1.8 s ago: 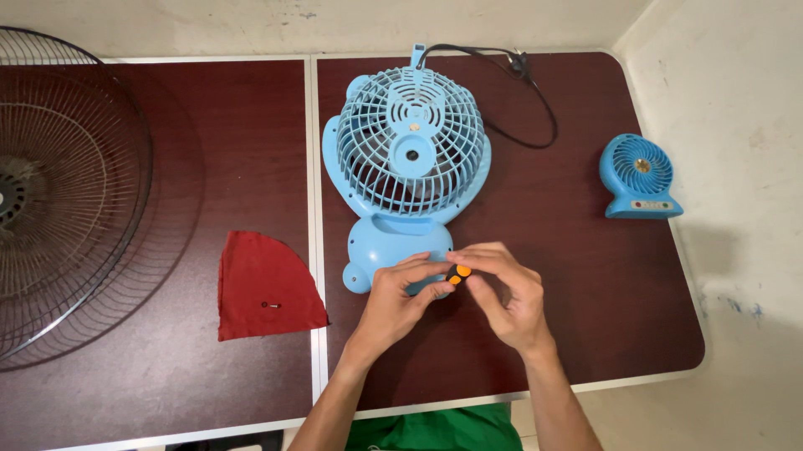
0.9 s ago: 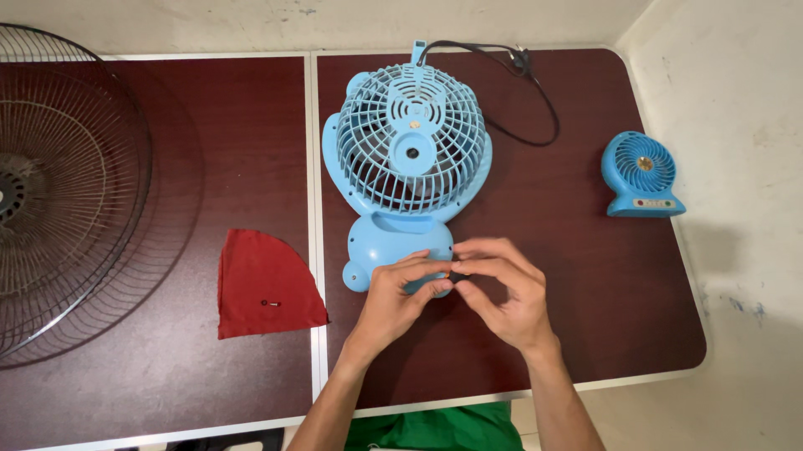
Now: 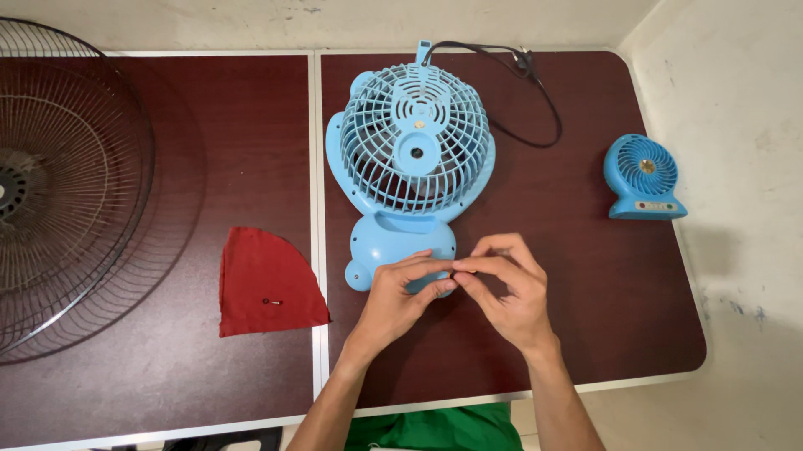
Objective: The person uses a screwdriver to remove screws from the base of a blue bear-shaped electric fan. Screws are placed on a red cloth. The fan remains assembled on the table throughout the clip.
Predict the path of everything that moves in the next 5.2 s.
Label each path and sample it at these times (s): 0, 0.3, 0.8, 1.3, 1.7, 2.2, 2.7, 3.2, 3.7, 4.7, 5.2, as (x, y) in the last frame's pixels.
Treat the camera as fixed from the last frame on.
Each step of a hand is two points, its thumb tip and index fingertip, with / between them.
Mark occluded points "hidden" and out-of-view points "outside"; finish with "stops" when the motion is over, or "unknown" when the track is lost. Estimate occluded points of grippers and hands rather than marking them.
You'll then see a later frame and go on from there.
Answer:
left hand: (452, 286)/(454, 264) (453, 282)/(454, 263) (451, 283)/(451, 264) (437, 284)/(438, 267) (432, 285)/(434, 268) (430, 283)/(430, 264) (440, 290)/(438, 277) stops
right hand: (463, 272)/(461, 257) (461, 275)/(461, 258) (468, 271)/(467, 255) (477, 271)/(472, 253) (479, 273)/(479, 251) (479, 281)/(475, 260) (468, 277)/(470, 260) (474, 272)/(471, 254) (475, 273)/(467, 252) (467, 271)/(468, 241) (468, 275)/(474, 245)

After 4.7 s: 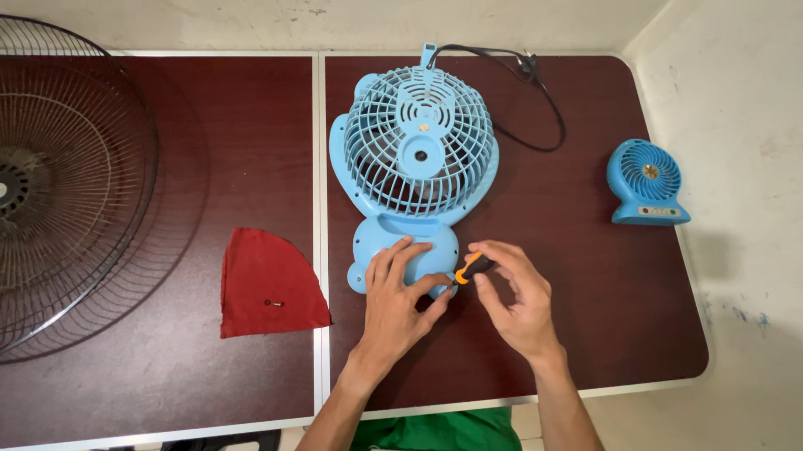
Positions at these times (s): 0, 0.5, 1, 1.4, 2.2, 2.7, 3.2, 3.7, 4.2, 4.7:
large blue bear-shaped fan: (414, 175) (414, 174) (415, 175) (414, 174) (414, 174) (436, 183) (445, 201) stops
orange and black screwdriver: (468, 272) (471, 273) (467, 280) (472, 275) (521, 258) (486, 272) (443, 283) (432, 281) stops
left hand: (446, 294)/(444, 284) (447, 293)/(445, 282) (446, 295)/(445, 280) (446, 295)/(446, 282) (439, 255)/(418, 234) (422, 268)/(410, 243) (408, 274)/(413, 260) (406, 278)/(418, 266) (415, 281)/(417, 271) (413, 284)/(418, 272)
right hand: (475, 277)/(478, 247) (476, 281)/(484, 250) (472, 289)/(477, 259) (484, 281)/(489, 263) (536, 259)/(558, 235) (491, 280)/(509, 254) (448, 288)/(453, 265) (429, 289)/(437, 268) (423, 292)/(428, 265) (434, 286)/(430, 264)

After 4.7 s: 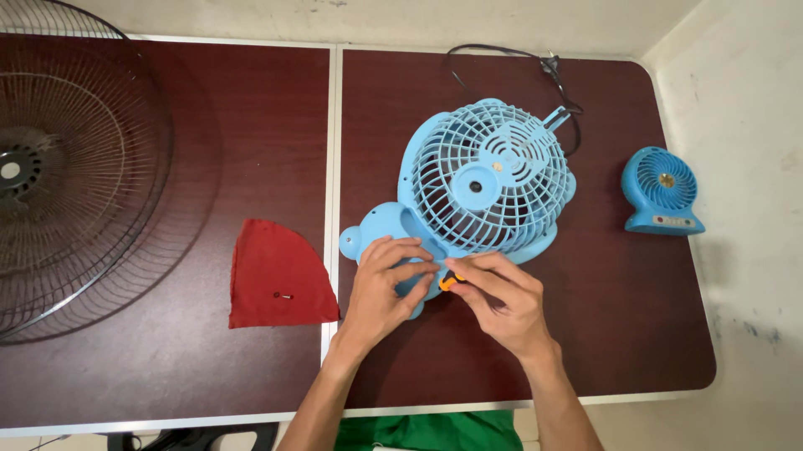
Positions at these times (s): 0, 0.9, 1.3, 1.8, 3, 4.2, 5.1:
right hand: (452, 284)/(450, 261) (465, 282)/(461, 268) (465, 283)/(465, 266) (461, 281)/(463, 259) (465, 284)/(457, 268) stops

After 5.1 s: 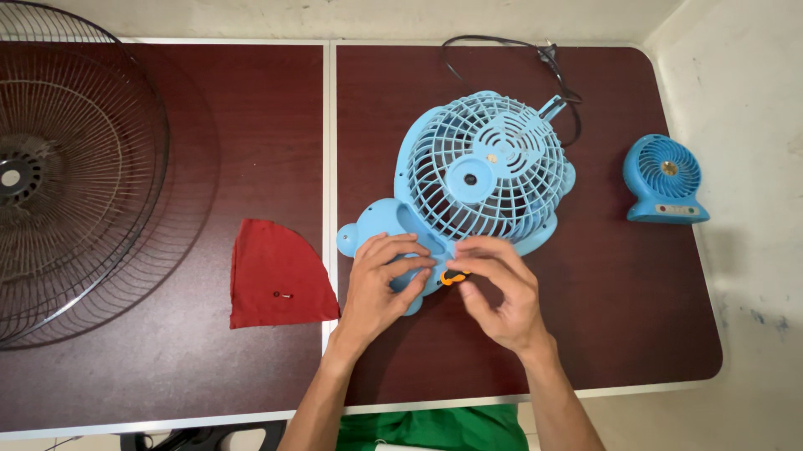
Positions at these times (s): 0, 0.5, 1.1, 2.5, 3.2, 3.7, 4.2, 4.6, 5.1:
orange and black screwdriver: (453, 277) (448, 279) (448, 276) (446, 278) (446, 278) (451, 273) (456, 274) (511, 256) (528, 252)
left hand: (428, 274)/(431, 264) (429, 274)/(432, 264) (427, 273)/(430, 263) (429, 276)/(432, 266) (430, 276)/(433, 266) (430, 276)/(433, 266) (429, 277)/(434, 267) (441, 283)/(445, 267) (440, 279)/(440, 248)
right hand: (465, 281)/(457, 262) (454, 273)/(454, 259) (464, 276)/(456, 265) (458, 276)/(452, 261) (454, 279)/(450, 265) (459, 274)/(457, 255) (462, 277)/(464, 257) (533, 252)/(546, 229) (543, 253)/(569, 238)

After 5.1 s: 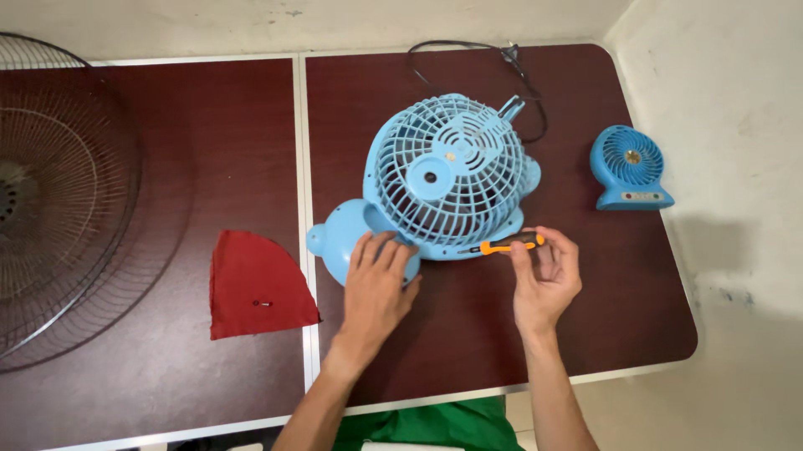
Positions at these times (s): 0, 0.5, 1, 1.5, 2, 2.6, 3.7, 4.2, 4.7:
orange and black screwdriver: (501, 246) (455, 237) (440, 235) (440, 232) (438, 231) (430, 237) (436, 240) stops
left hand: (417, 277)/(415, 247) (401, 271)/(404, 237) (416, 256)/(415, 241) (416, 257)/(413, 242) (414, 258)/(416, 244) (417, 250)/(416, 238) (430, 252)/(430, 229) stops
right hand: (515, 245)/(538, 229) (456, 241)/(473, 220) (438, 241)/(454, 220) (426, 239)/(454, 218) (429, 237)/(449, 216) (438, 241)/(440, 224) (438, 240)/(439, 225) (444, 243)/(441, 227) (447, 242)/(439, 226)

